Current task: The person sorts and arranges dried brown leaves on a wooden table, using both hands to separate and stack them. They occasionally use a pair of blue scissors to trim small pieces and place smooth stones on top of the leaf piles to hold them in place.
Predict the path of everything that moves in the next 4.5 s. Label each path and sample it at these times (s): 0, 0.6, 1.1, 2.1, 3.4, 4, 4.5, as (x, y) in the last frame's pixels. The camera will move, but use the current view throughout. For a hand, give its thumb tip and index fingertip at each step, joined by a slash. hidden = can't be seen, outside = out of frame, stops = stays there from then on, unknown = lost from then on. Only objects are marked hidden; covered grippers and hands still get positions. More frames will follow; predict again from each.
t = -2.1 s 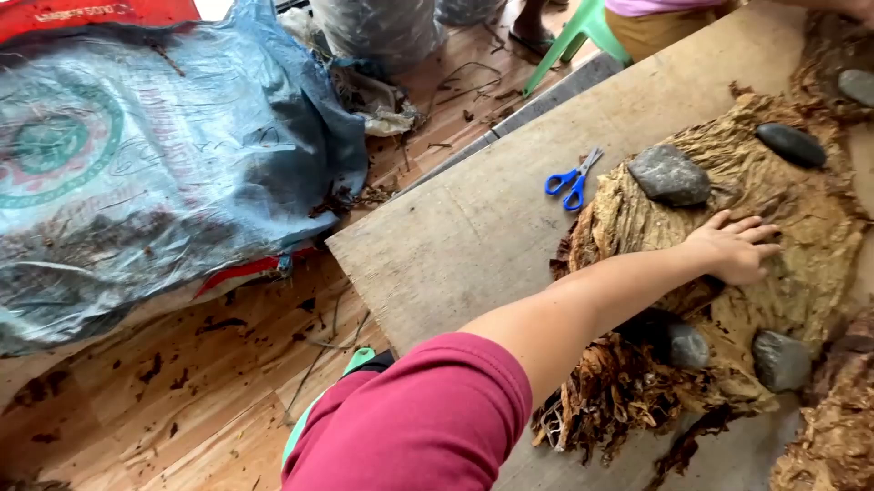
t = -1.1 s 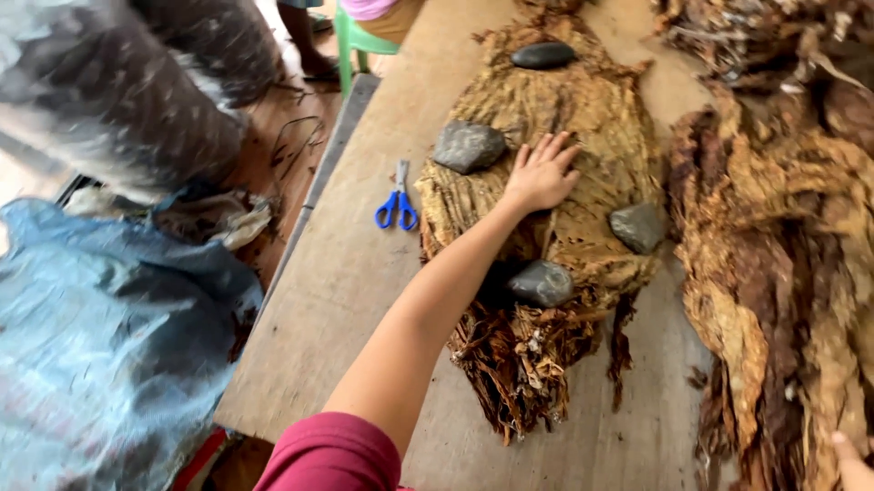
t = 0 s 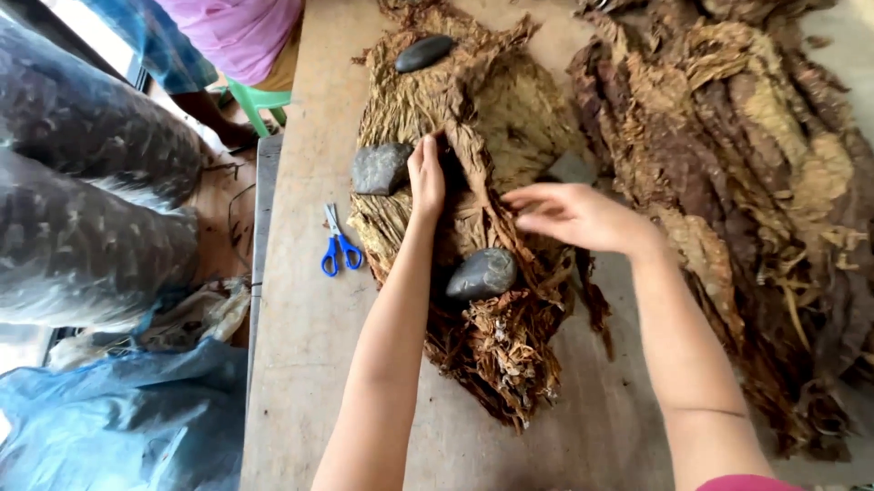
dried brown tobacco leaf: (471, 157) (454, 174) (393, 196) (449, 191) (446, 88) (444, 147) (459, 144)
left hand: (431, 135)/(448, 132) (436, 159)/(422, 119) (383, 143)/(434, 132) (439, 157)/(434, 156) (461, 155)/(452, 176) (441, 174)/(415, 130) (417, 167)/(415, 128)
right hand: (525, 230)/(506, 206) (649, 255)/(657, 236) (570, 340)/(566, 341) (461, 150)/(462, 151) outside (450, 135)/(460, 129) (489, 124)/(491, 112)

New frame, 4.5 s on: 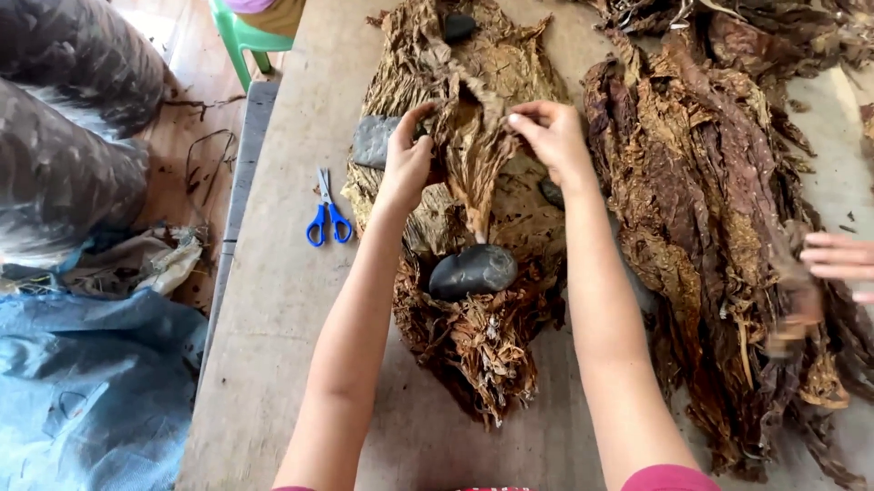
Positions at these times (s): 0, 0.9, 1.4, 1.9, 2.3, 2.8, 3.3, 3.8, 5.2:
dried brown tobacco leaf: (467, 130) (510, 101) (511, 149) (509, 161) (504, 164) (493, 162) (499, 157) (498, 147) (501, 144)
left hand: (425, 144)/(430, 103) (454, 142)/(454, 116) (460, 188)/(474, 153) (449, 193)/(462, 156) (448, 197)/(479, 166) (432, 180)/(455, 144) (467, 172)/(453, 137) (481, 182)/(450, 121) (487, 175)/(450, 121)
right hand: (507, 115)/(510, 104) (585, 57)/(583, 39) (572, 169)/(570, 159) (580, 166)/(579, 155) (560, 162)/(571, 152) (575, 164)/(582, 157) (572, 165)/(581, 156) (584, 154)/(591, 146) (543, 165)/(542, 139)

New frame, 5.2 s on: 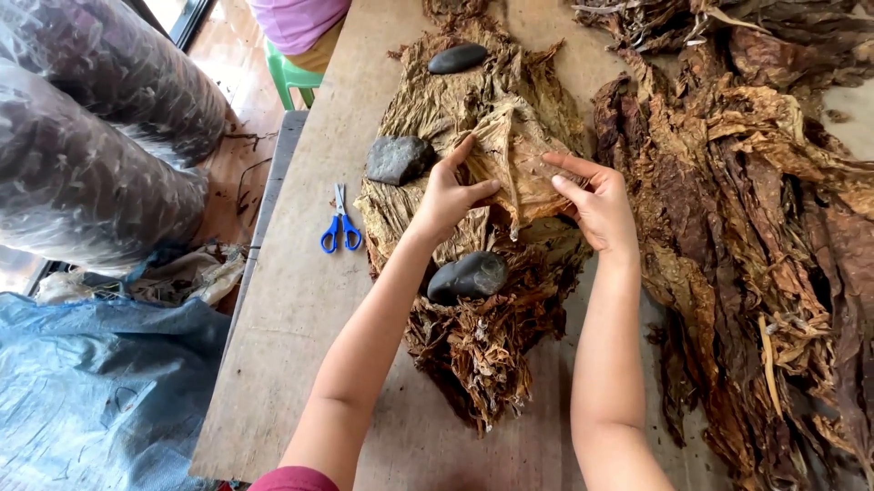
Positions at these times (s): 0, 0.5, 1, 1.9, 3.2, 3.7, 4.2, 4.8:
dried brown tobacco leaf: (516, 157) (517, 151) (473, 154) (473, 155) (464, 184) (459, 150) (459, 165) (457, 170)
large smooth black stone: (467, 278) (467, 278) (472, 277) (538, 180) (508, 261) stops
left hand: (502, 186)/(470, 137) (480, 162)/(455, 133) (456, 158)/(430, 122) (493, 184)/(436, 135) (424, 239)/(419, 203) (450, 153)/(440, 144) (452, 153)/(457, 108) (409, 172)/(421, 117)
right hand: (558, 176)/(557, 152) (563, 175)/(562, 157) (474, 271)/(494, 239) (549, 203)/(522, 163) (469, 232)/(484, 202) (445, 164)/(450, 138) (478, 139)/(476, 114) (477, 150)/(485, 135)

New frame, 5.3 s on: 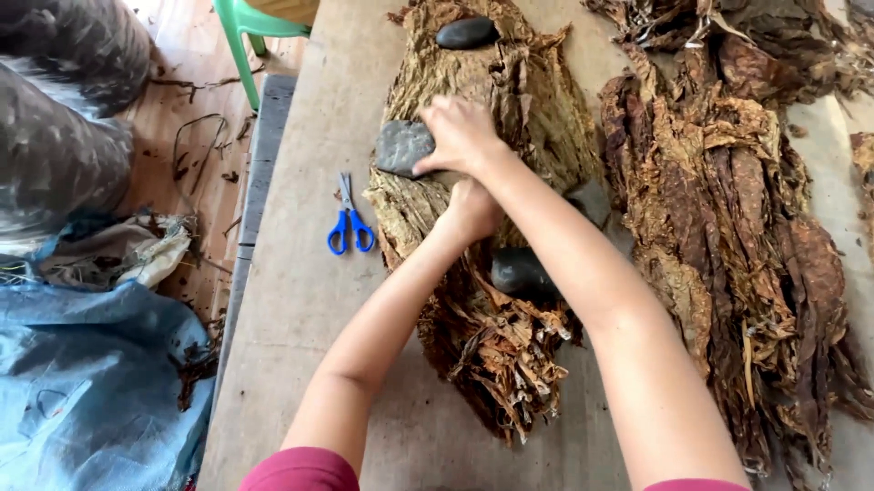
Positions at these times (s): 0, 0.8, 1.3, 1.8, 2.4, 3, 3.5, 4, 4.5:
dried brown tobacco leaf: (471, 177) (466, 197) (472, 183) (492, 172) (510, 177) (510, 177) (513, 186) (566, 189) (555, 190)
rough gray stone: (406, 147) (443, 142) (414, 150) stops
angular greenish-gray stone: (587, 203) (587, 203) (587, 203) (587, 203) (587, 203) (616, 168) (486, 189) (491, 190) (530, 197)
left hand: (483, 182)/(504, 165) (408, 175)/(409, 116) (384, 181)/(363, 117) (537, 196)/(519, 139) (556, 193)/(584, 169) (611, 209)/(638, 143) (520, 215)/(533, 162) (613, 159)/(591, 150) (600, 173)/(614, 113)
right hand: (409, 175)/(427, 125) (444, 182)/(457, 114) (447, 117)/(458, 78) (529, 118)/(545, 103) (644, 157)/(643, 153) (697, 188)/(694, 182) (538, 184)/(549, 170) (619, 180)/(639, 180) (603, 226)/(601, 174)

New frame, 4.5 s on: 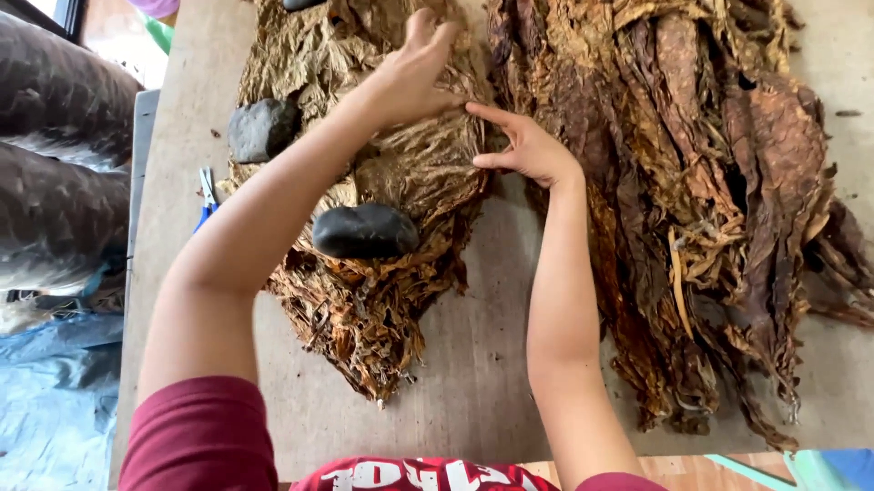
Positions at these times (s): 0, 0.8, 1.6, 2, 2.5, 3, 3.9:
dried brown tobacco leaf: (403, 136) (378, 122) (341, 154) (318, 159) (338, 154) (331, 154) (389, 157)
large smooth black stone: (365, 230) (365, 230) (365, 230) (365, 230) (356, 224) (299, 229) (310, 265)
angular greenish-gray stone: (386, 151) (457, 145) (443, 156) stops
flat oval black stone: (303, 3) hidden hidden hidden hidden hidden outside
left hand: (460, 103)/(454, 28) (445, 174)/(474, 120) (315, 225)/(299, 179) (296, 252)/(297, 242) (328, 270)/(317, 235) (313, 280)/(311, 279) (341, 12)/outside
right hand: (472, 164)/(463, 104) (484, 153)/(465, 117) (383, 149)/(374, 135) (397, 179)/(379, 158) (366, 254)/(364, 202) (319, 258)/(309, 203) outside

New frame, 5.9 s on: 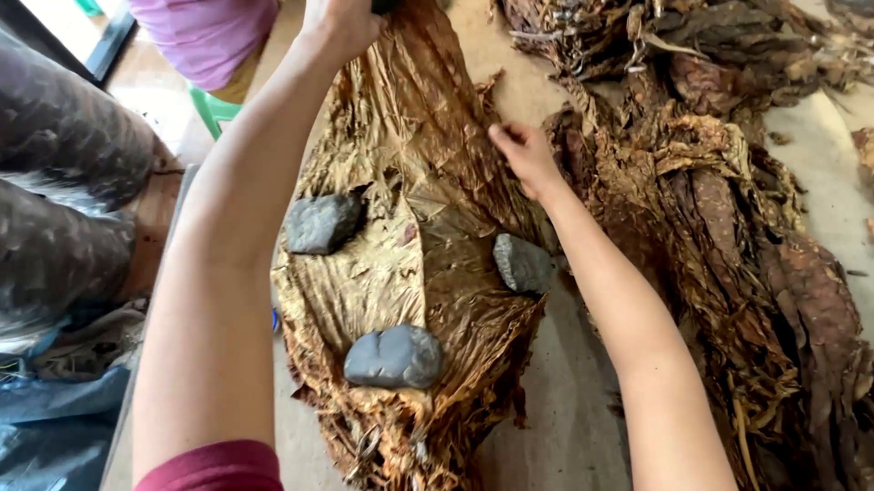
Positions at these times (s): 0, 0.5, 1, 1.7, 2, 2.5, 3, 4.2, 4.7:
dried brown tobacco leaf: (430, 205) (413, 244) (419, 232) (428, 225) (427, 226) (428, 217) (429, 230) stops
right hand: (489, 125)/(491, 126) (507, 144)/(507, 152) (506, 145)/(510, 153) (536, 144)/(542, 140) (521, 142)/(520, 134) (510, 139)/(508, 134) (466, 113)/(474, 119) (421, 118)/(438, 93) (451, 121)/(462, 112)

